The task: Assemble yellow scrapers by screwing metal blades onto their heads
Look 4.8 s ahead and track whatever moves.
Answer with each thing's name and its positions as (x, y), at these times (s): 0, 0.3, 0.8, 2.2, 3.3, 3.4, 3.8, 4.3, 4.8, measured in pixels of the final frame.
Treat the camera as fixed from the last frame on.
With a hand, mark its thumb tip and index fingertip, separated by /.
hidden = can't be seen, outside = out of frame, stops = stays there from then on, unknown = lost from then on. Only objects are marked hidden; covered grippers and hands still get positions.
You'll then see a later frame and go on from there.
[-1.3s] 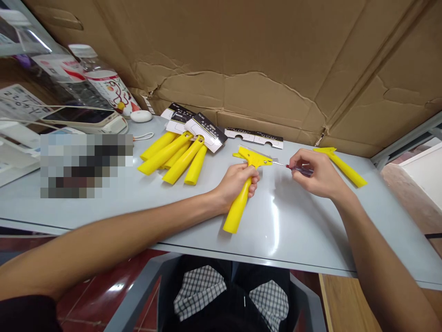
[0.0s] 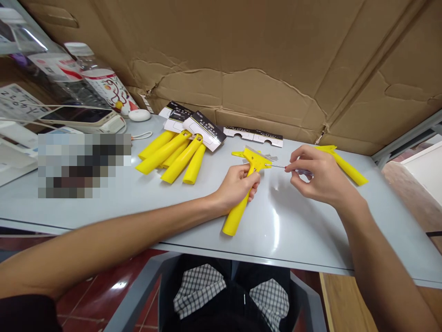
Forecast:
small purple-handled screwdriver: (291, 169) (294, 165) (292, 164) stops
right hand: (296, 174)/(286, 175) (294, 167)/(288, 169) (295, 160)/(289, 159) (296, 151)/(296, 163) (294, 157)/(299, 148) (293, 160)/(300, 150) (296, 157)/(294, 159) (288, 167)/(289, 163) (288, 165)/(289, 160)

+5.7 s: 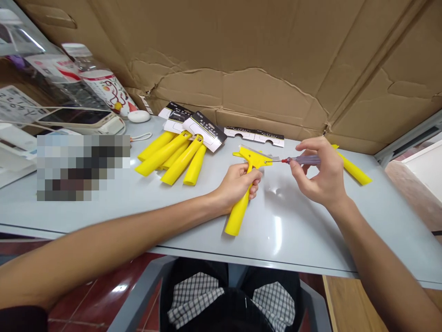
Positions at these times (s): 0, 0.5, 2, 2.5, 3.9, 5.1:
small purple-handled screwdriver: (294, 160) (293, 165) (292, 159) (280, 164) (292, 165) (293, 168)
right hand: (292, 161)/(297, 154) (296, 163)/(290, 158) (290, 160)/(299, 160) (281, 168)/(274, 163) (294, 170)/(284, 168) (297, 172)/(288, 173)

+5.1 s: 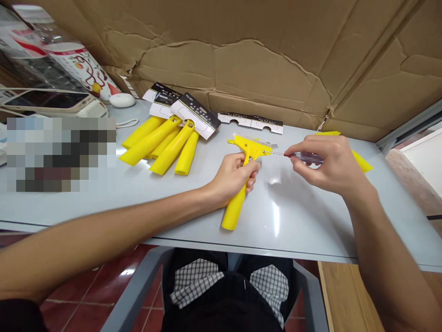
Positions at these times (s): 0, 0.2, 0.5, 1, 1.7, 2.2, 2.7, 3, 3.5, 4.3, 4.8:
small purple-handled screwdriver: (292, 155) (293, 153) (294, 153) (295, 152) (295, 149) (296, 152) (295, 149) stops
right hand: (296, 159)/(286, 161) (292, 156)/(288, 154) (295, 155)/(299, 156) (294, 155)/(308, 154) (294, 142)/(302, 144) (294, 141)/(307, 151) (292, 142)/(300, 144) (294, 145)/(298, 142) stops

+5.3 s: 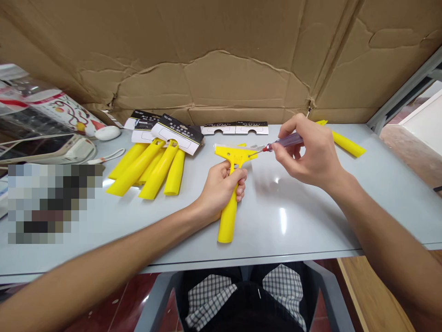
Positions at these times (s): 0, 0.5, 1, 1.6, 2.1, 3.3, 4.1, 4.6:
yellow scraper: (230, 193) (229, 193) (230, 192) (230, 192) (230, 192) (228, 189) (228, 165) (242, 185)
small purple-handled screwdriver: (275, 146) (275, 147) (276, 149) (276, 148) (274, 153) (285, 156) stops
left hand: (252, 176)/(239, 176) (252, 176)/(240, 175) (252, 175)/(240, 174) (252, 175)/(240, 170) (251, 174)/(239, 171) (247, 165)/(235, 170) (236, 145)/(224, 142) (254, 163)/(247, 159)
right hand: (275, 147)/(276, 142) (271, 146)/(278, 141) (271, 141)/(282, 146) (266, 144)/(280, 143) (273, 156)/(275, 156) (287, 158)/(282, 157) (283, 160)/(281, 157) (283, 160)/(281, 158)

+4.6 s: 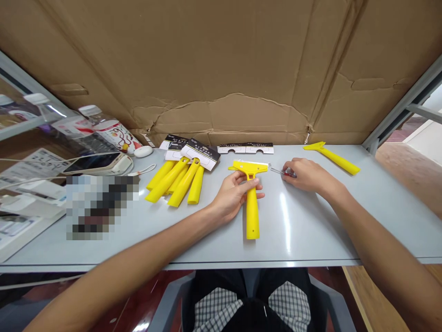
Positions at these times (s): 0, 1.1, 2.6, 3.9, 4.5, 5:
yellow scraper: (251, 196) (233, 184) (243, 195) (233, 175) (235, 174) (242, 186)
left hand: (262, 179)/(256, 175) (249, 168)/(239, 166) (259, 182)/(257, 177) (239, 174)/(245, 161) (240, 173)/(252, 162) (253, 171)/(256, 161)

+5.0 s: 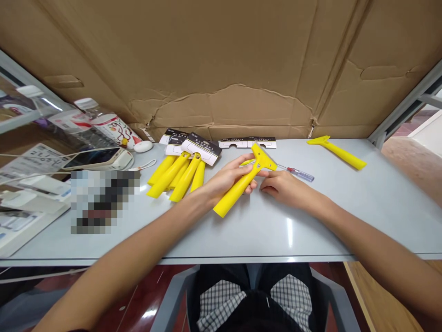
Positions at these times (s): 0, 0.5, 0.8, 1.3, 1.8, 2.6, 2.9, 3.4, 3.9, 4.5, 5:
yellow scraper: (244, 181) (250, 187) (260, 198) (257, 200) (257, 200) (257, 199) (257, 200) (257, 200) (255, 200) stops
small purple-handled screwdriver: (294, 172) hidden hidden hidden hidden hidden hidden hidden (293, 170) (284, 161) (288, 171)
left hand: (257, 165)/(259, 156) (258, 171)/(258, 163) (269, 182)/(270, 173) (268, 183)/(269, 174) (268, 183)/(270, 175) (268, 183)/(269, 175) (269, 184)/(270, 175) (269, 183)/(270, 175) (265, 183)/(266, 174) (261, 181)/(262, 172) (261, 181)/(261, 172)
right hand: (266, 187)/(260, 195) (280, 176)/(275, 181) (276, 165)/(276, 167) (274, 169)/(270, 169) (271, 167)/(271, 165) (271, 170)/(268, 167) (272, 171)/(267, 167) (273, 168)/(269, 164) (294, 174)/(295, 168) (287, 167)/(285, 165) (291, 176)/(290, 175)

